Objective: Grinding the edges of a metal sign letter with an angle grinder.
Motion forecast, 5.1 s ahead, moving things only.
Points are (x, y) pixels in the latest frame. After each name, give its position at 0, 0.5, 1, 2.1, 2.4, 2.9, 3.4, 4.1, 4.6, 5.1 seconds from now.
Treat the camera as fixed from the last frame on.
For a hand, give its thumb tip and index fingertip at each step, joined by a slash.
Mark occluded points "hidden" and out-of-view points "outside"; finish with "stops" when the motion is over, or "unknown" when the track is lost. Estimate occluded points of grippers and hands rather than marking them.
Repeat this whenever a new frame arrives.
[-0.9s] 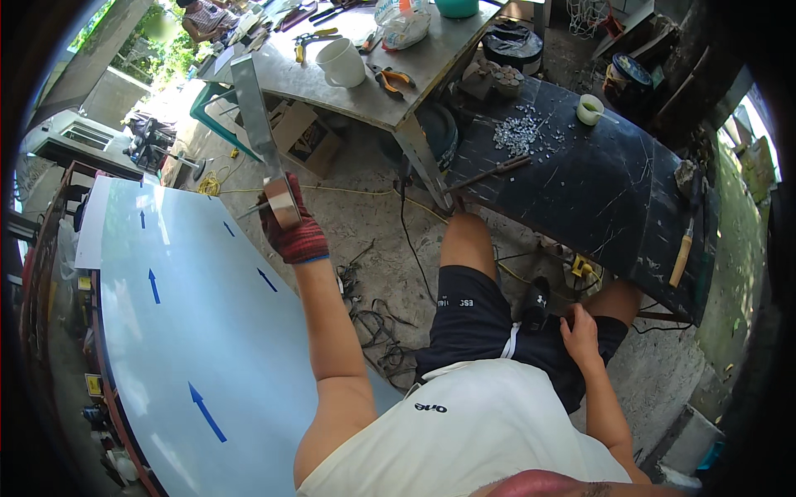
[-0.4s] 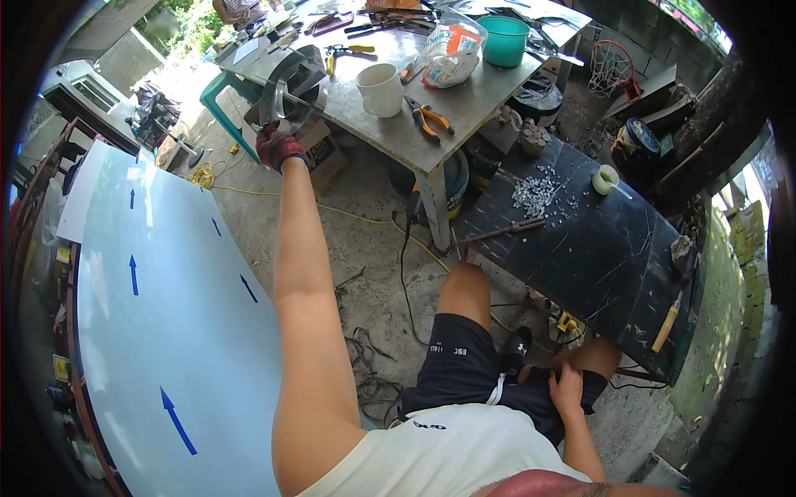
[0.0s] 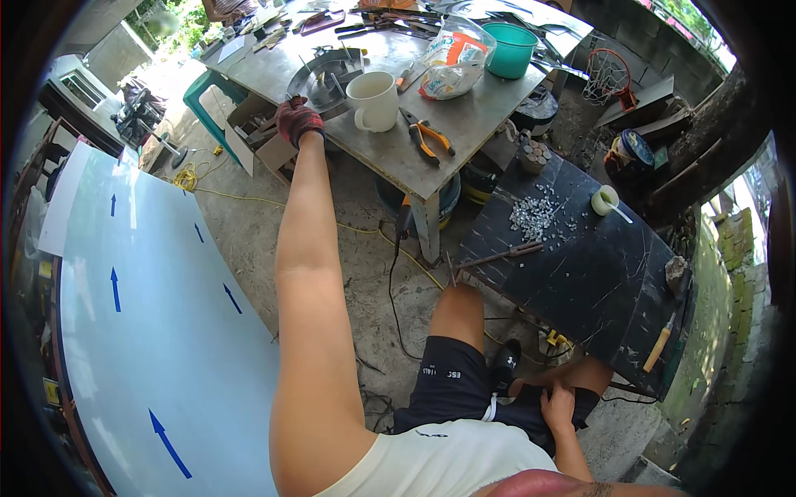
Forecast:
curved metal sign letter: (326, 82) (360, 89) stops
white ceramic mug: (373, 101) (373, 101) (376, 100) (635, 412) (646, 465) (645, 473) (638, 466) (535, 321) (395, 149) (388, 115)
left hand: (304, 98)/(305, 103) (327, 115)/(299, 112) (376, 108)/(369, 114) (568, 430)/(581, 382) (596, 420)/(613, 368) (616, 402)/(634, 335) (607, 377)/(619, 302) (468, 356)/(460, 296) (368, 159)/(380, 172) (368, 118)/(372, 131)

